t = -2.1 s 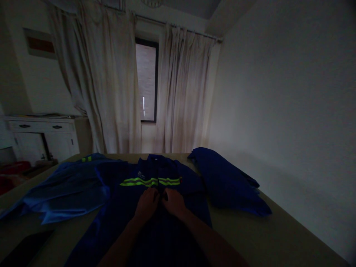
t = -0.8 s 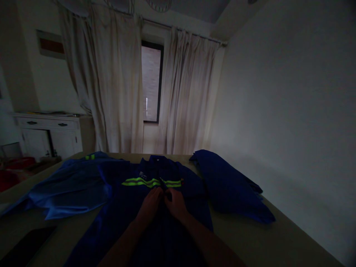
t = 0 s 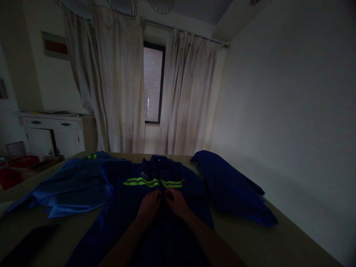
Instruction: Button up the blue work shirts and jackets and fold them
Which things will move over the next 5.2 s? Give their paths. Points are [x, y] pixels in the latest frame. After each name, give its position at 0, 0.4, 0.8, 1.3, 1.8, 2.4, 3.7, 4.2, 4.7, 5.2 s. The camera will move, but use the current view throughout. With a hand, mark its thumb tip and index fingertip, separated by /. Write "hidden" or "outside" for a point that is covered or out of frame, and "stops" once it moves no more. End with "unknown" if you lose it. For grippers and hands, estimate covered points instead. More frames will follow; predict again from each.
left hand: [159, 198]/[162, 198] [162, 193]/[163, 199] [161, 196]/[162, 200] [160, 195]/[162, 200] [160, 195]/[162, 199] [161, 197]/[162, 198] [160, 201]/[165, 190] [167, 259]/[167, 250] [165, 263]/[163, 256] outside/[163, 260]
right hand: [165, 198]/[164, 197] [164, 196]/[163, 196] [165, 198]/[164, 199] [164, 195]/[163, 197] [165, 196]/[163, 197] [167, 195]/[165, 194] [170, 246]/[172, 230] [176, 246]/[170, 235] [175, 242]/[166, 226] outside/[183, 252]

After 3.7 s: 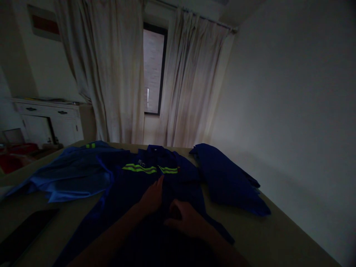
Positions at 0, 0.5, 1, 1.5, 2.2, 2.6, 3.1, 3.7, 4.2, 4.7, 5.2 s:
left hand: [159, 191]/[164, 181] [163, 243]/[164, 235] [162, 246]/[160, 240] [160, 251]/[160, 243] [163, 245]/[163, 242] [165, 240]/[164, 234] [167, 237]/[170, 215] [159, 234]/[163, 231] [160, 228]/[161, 225] [160, 241]/[161, 220] [158, 242]/[159, 242]
right hand: [167, 231]/[169, 218] [172, 232]/[167, 222] [172, 229]/[163, 214] [169, 250]/[179, 238] [172, 241]/[172, 233] [171, 226]/[168, 221] [173, 253]/[171, 222] [168, 245]/[170, 242] [168, 230]/[168, 230] [170, 231]/[167, 226] [168, 242]/[166, 238]

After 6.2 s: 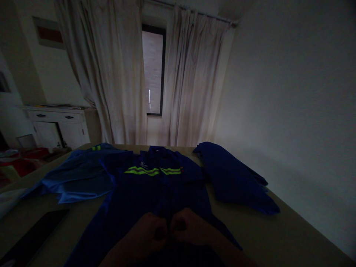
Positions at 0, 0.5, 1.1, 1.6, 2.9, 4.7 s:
left hand: [163, 240]/[162, 243] [160, 245]/[162, 245] [162, 240]/[159, 244] [164, 233]/[164, 231] [162, 247]/[157, 254] [171, 239]/[169, 238]
right hand: [176, 240]/[171, 238] [175, 244]/[170, 242] [172, 239]/[169, 234] [170, 232]/[168, 231] unknown

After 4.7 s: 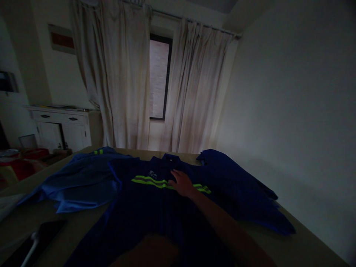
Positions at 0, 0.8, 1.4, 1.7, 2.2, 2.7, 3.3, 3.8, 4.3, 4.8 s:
dark blue work shirt with neon stripes: [162, 216] [167, 203] [167, 200] [167, 197] [167, 189] [168, 196] [162, 201] [163, 197] [162, 201] [163, 201]
left hand: [178, 262]/[175, 259] [161, 165]/[160, 167] [161, 162]/[157, 157] [161, 160]/[159, 159] [155, 165]/[157, 165] [155, 176]/[157, 173] [121, 152]/[117, 157] unknown
right hand: [169, 182]/[171, 174] [180, 165]/[185, 164] [179, 163]/[184, 162] [182, 165]/[185, 163] [181, 155]/[183, 159] [163, 175]/[166, 166] [165, 174]/[167, 166] [154, 182]/[150, 174] [158, 191]/[152, 179] [155, 188]/[151, 179]

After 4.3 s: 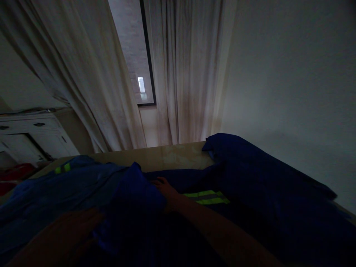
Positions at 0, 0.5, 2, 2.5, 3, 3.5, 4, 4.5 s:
dark blue work shirt with neon stripes: [161, 226] [162, 229] [164, 230] [165, 231] [163, 232] [163, 226] [164, 231] outside
left hand: [96, 239]/[109, 227] [132, 246]/[137, 215] unknown
right hand: [154, 211]/[142, 195] [149, 209]/[141, 194] [150, 184]/[151, 174] [153, 180]/[151, 177] [145, 187]/[143, 181] [149, 188]/[149, 188] [154, 183]/[154, 176] [247, 177]/[258, 170]

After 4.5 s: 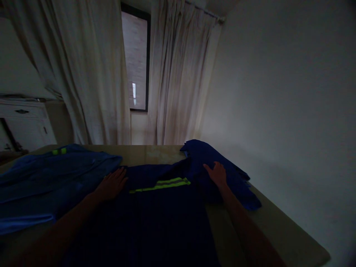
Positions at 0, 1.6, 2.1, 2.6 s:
dark blue work shirt with neon stripes: [148, 219] [148, 214] [146, 213] [144, 212]
right hand: [203, 164]/[211, 162] [183, 214]/[176, 184] [182, 191]/[182, 187] [174, 173]/[179, 171]

